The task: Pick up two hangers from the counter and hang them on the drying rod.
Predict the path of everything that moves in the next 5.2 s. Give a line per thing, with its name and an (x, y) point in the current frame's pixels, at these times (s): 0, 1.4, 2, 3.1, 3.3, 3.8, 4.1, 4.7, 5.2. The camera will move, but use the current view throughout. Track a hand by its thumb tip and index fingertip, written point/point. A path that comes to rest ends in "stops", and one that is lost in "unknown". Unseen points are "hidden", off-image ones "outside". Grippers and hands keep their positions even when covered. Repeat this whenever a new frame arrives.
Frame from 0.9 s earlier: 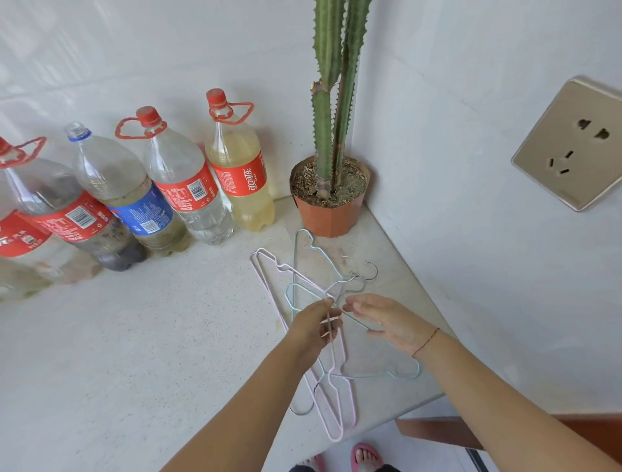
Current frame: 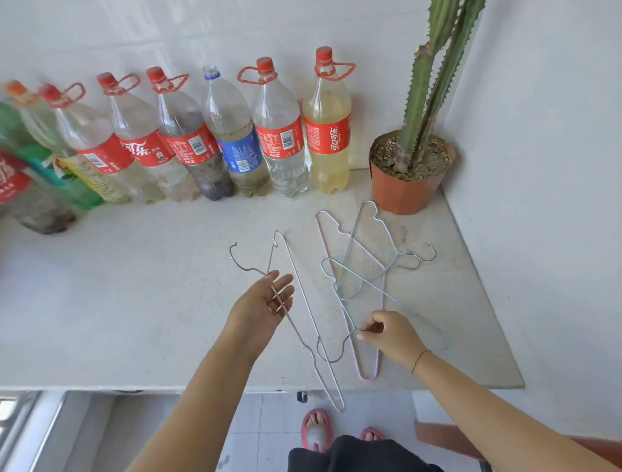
pale pink wire hanger: (292, 311) outside hidden hidden hidden hidden hidden hidden hidden
light blue wire hanger: (374, 309) outside outside hidden hidden hidden hidden hidden hidden
right hand: (358, 336)/(363, 335) outside outside unknown

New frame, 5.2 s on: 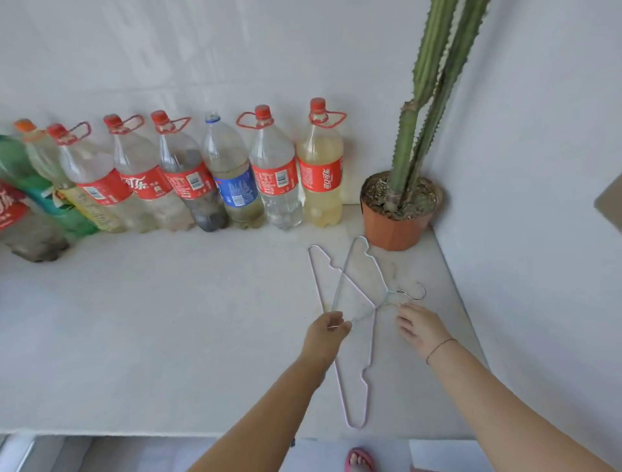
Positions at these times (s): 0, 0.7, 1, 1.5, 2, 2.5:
small light blue wire hanger: (362, 280) (360, 277) (350, 265) (294, 264) (85, 295) outside
lilac pink wire hanger: (350, 331) (336, 328) (332, 326) (336, 319) (200, 296) outside
left hand: (349, 323)/(343, 315) (370, 309)/(371, 308) (353, 295)/(359, 296) (290, 281)/(299, 277) (69, 272)/(79, 256) unknown
right hand: (396, 310)/(404, 306) (377, 310)/(370, 308) (376, 292)/(356, 297) (315, 295)/(309, 284) (161, 270)/(142, 264) outside

